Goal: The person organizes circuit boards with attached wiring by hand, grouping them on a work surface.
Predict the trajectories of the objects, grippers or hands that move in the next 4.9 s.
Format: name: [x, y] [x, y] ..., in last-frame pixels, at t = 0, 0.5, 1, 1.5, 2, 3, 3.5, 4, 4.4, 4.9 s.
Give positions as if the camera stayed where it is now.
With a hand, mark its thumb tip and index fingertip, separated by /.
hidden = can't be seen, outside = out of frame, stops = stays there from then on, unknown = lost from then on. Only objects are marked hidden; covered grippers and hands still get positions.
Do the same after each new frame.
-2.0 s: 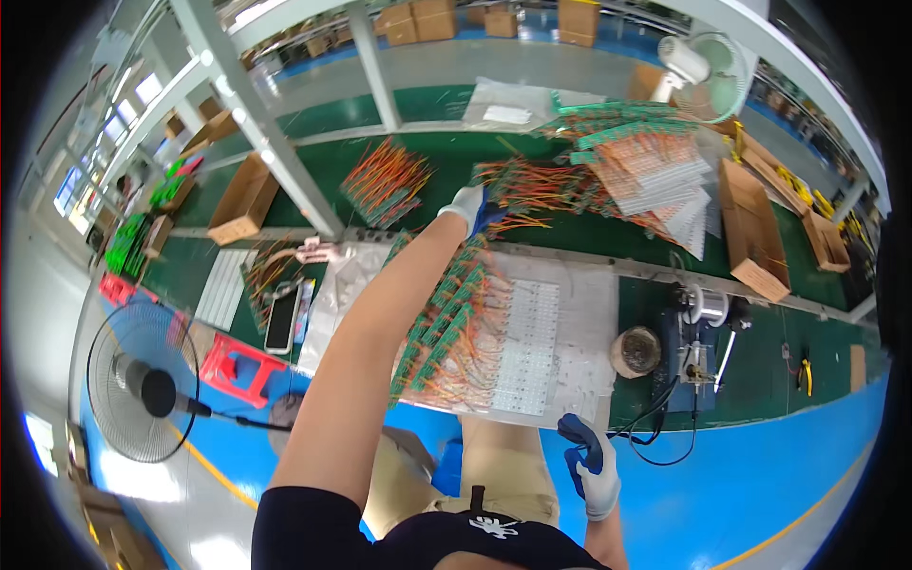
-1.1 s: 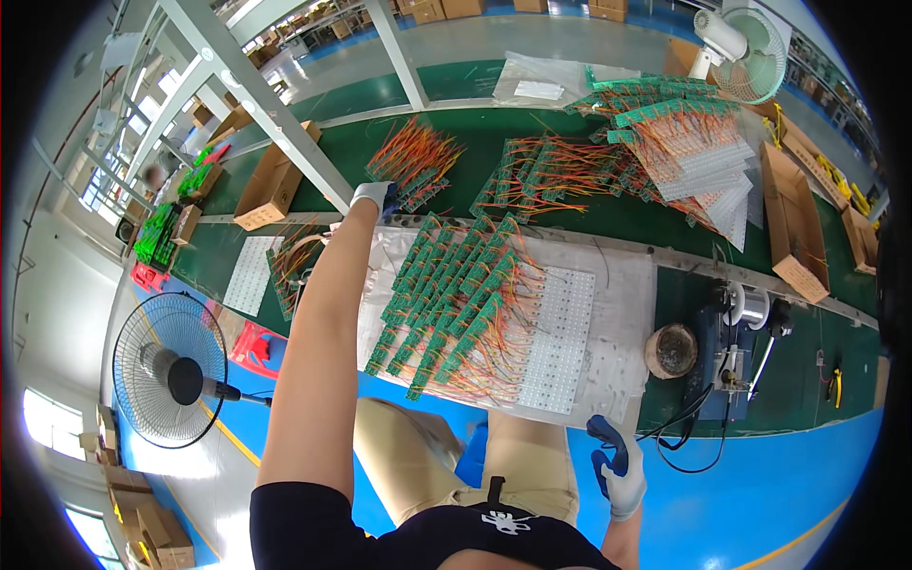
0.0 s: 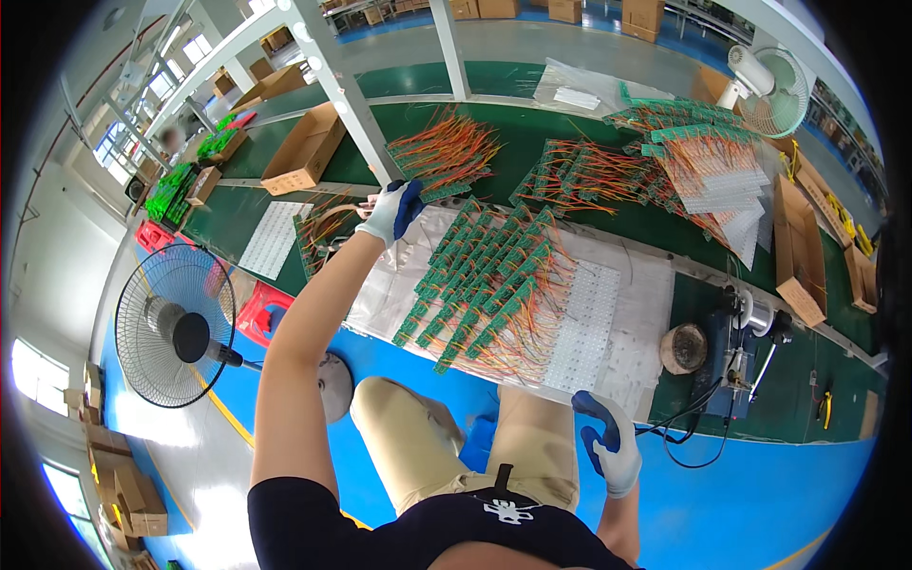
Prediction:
green circuit board panel with red and yellow wires: [436, 162] [408, 131] [407, 109] [491, 196] [467, 298] [459, 291] [444, 329] [456, 320] [477, 330] [507, 327]
left hand: [419, 187]/[418, 190] [413, 144]/[404, 150] [405, 119]/[406, 124] [458, 216]/[468, 210] [435, 337]/[443, 317] [433, 335]/[424, 320] [415, 313]/[431, 306] [434, 330]/[418, 305] [400, 303]/[423, 306] [406, 311]/[419, 303]
right hand: [585, 438]/[590, 397] [569, 449]/[574, 409] [576, 440]/[579, 403] [607, 389]/[600, 354] [478, 358]/[473, 336] [448, 359]/[459, 342] [480, 395]/[482, 345] [450, 357]/[461, 332] [495, 358]/[487, 329] [516, 367]/[507, 342]

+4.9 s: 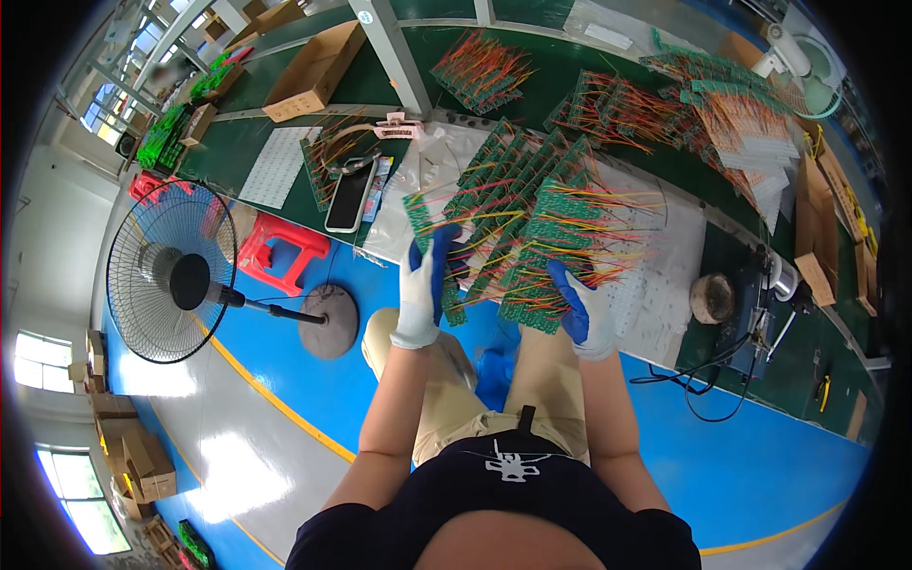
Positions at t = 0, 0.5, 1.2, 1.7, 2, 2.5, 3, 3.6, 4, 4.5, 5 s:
green circuit board panel with red and yellow wires: [549, 256] [513, 277] [506, 264] [611, 291] [619, 318] [577, 243] [500, 257] [504, 248] [523, 243] [516, 239] [508, 244]
narrow green wired circuit board strip: [433, 256] [478, 256] [473, 251] [579, 129] [625, 117] stops
left hand: [441, 235]/[452, 227] [480, 265]/[485, 242] [499, 263]/[484, 238] [593, 113]/[596, 115] [602, 80]/[568, 62] [573, 240]/[572, 220] [488, 248]/[493, 221] [487, 260]/[471, 234] [495, 256]/[500, 238] [506, 284]/[502, 257] [489, 270]/[498, 249]
right hand: [554, 301]/[548, 273] [523, 306]/[518, 281] [497, 299]/[503, 276] [596, 335]/[606, 293] [599, 354]/[606, 327] [577, 296]/[579, 260] [536, 343]/[543, 275] [493, 313]/[505, 307] [517, 313]/[513, 300] [507, 310]/[510, 294] [514, 322]/[505, 297]

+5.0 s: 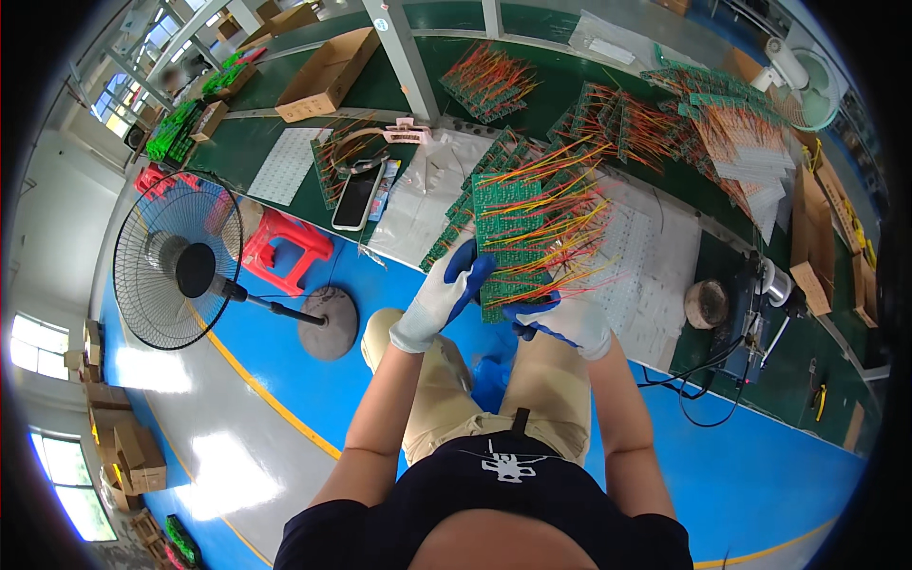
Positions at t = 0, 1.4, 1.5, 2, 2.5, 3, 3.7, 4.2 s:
green circuit board panel with red and yellow wires: [510, 244] [510, 240] [511, 236] [524, 239] [639, 296] [632, 278] [626, 270] [514, 239]
narrow green wired circuit board strip: hidden hidden hidden [483, 229] [574, 101] [609, 125] [598, 125] [598, 125]
left hand: [491, 266]/[501, 248] [494, 247]/[478, 212] [485, 243]/[472, 215] [488, 226]/[487, 201] [570, 70]/[573, 71] [599, 95]/[593, 92] [609, 164]/[610, 160] [503, 262]/[506, 238]
right hand: [513, 318]/[506, 294] [509, 276]/[514, 256] [498, 277]/[511, 253] [521, 274]/[529, 248] [633, 316]/[618, 303] [617, 315]/[611, 291] [634, 300]/[614, 272] [557, 296]/[574, 257]

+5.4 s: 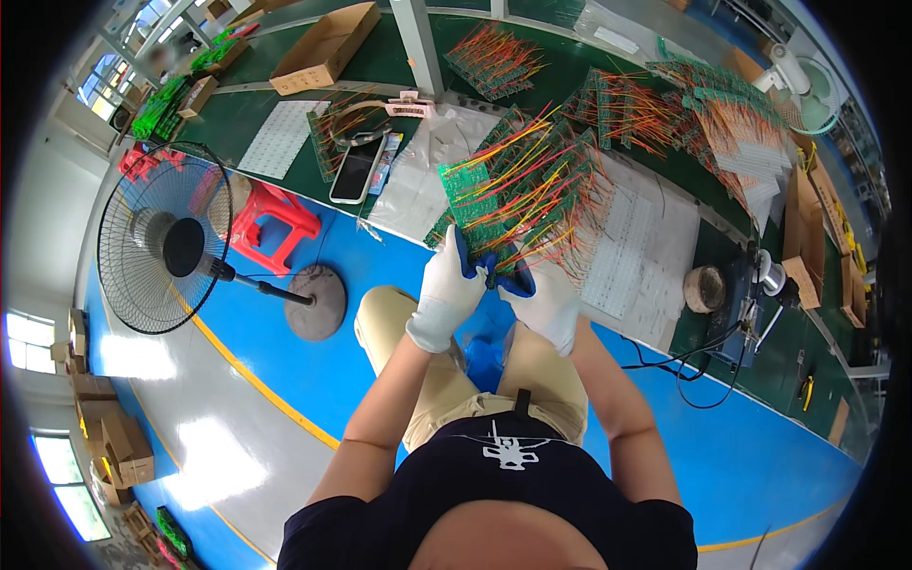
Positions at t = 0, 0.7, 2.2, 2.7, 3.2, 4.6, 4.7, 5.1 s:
green circuit board panel with red and yellow wires: [475, 214] [488, 213] [487, 164] [464, 161] [460, 163] [462, 165] [465, 169] [455, 172]
small green circuit board piece with wires: hidden hidden hidden [497, 232] [495, 233] [497, 244] stops
left hand: [477, 266]/[456, 224] [493, 266]/[488, 220] [475, 219]/[469, 193] [477, 216]/[476, 191] [480, 216]/[478, 190] [477, 218]/[484, 192] [476, 222]/[484, 196] [481, 229]/[485, 196]
right hand: [499, 288]/[511, 259] [509, 281]/[505, 259] [501, 215]/[501, 197] [511, 239]/[504, 203] [513, 241]/[508, 202] [516, 250]/[518, 209] stops

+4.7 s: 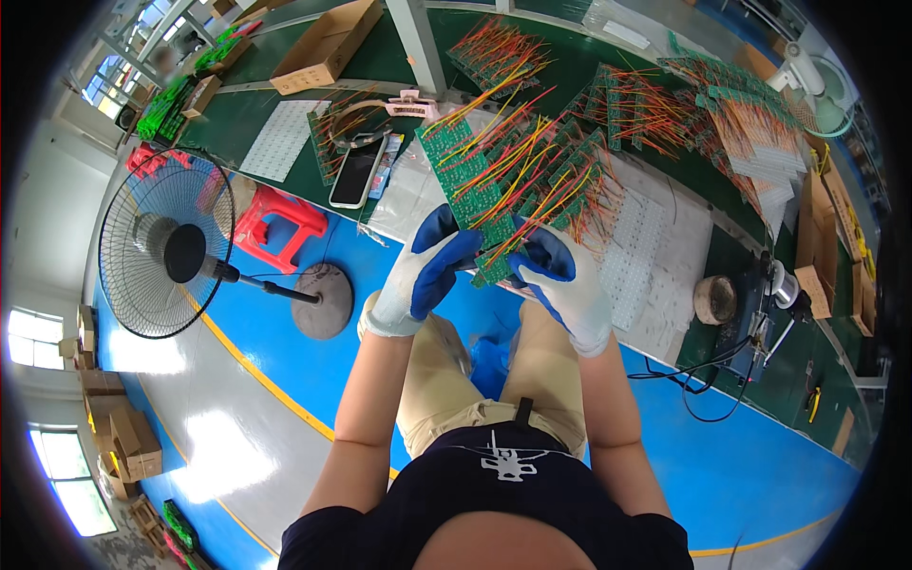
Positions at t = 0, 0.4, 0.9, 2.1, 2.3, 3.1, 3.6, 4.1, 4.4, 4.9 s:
green circuit board panel with red and yellow wires: [463, 175] [452, 179] [405, 195] [415, 217] [423, 218] [423, 222] [423, 226] [418, 220] [421, 215] [429, 229]
small green circuit board piece with wires: [497, 262] [501, 259] [491, 234] [609, 250] [612, 253] [602, 251] [595, 250] [580, 264] [563, 259] [537, 243]
left hand: [474, 232]/[484, 203] [479, 241]/[484, 204] [456, 236]/[444, 206] [394, 267]/[420, 227] [402, 273]/[427, 231] [403, 273]/[434, 233] [405, 277]/[432, 235] [391, 283]/[399, 252] [391, 279]/[398, 249] [488, 262]/[474, 221]
right hand: [519, 266]/[520, 221] [520, 266]/[523, 219] [514, 249]/[521, 202] [617, 241]/[599, 197] [621, 245]/[603, 200] unknown

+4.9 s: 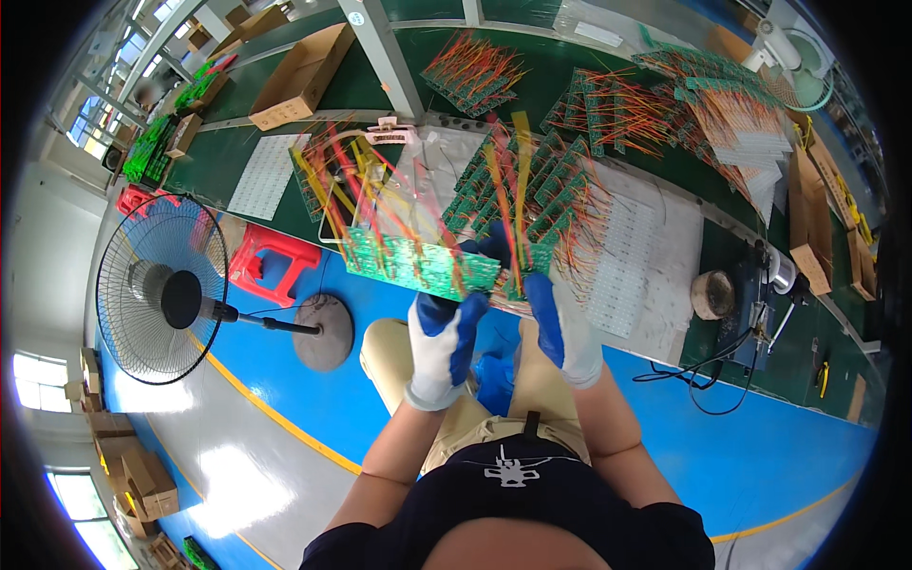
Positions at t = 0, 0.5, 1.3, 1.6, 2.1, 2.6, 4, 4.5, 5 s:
green circuit board panel with red and yellow wires: [420, 265] [433, 240] [458, 218] stops
small green circuit board piece with wires: [530, 265] [560, 256] [573, 275] [527, 280] [502, 262] [497, 216] [667, 191] [649, 174] [653, 178]
left hand: [483, 291]/[465, 251] [466, 267]/[465, 252] [387, 216]/[406, 188] [496, 301]/[510, 260] [486, 291]/[490, 252] [476, 232]/[473, 212] [665, 182]/[662, 172] [631, 169]/[638, 157] [641, 179]/[639, 166]
right hand: [537, 294]/[528, 257] [560, 291]/[558, 256] [585, 277]/[575, 213] [532, 305]/[517, 223] [517, 286]/[512, 238] [513, 223]/[514, 196] [681, 191]/[697, 187] [680, 198]/[694, 184] [654, 196]/[663, 180]

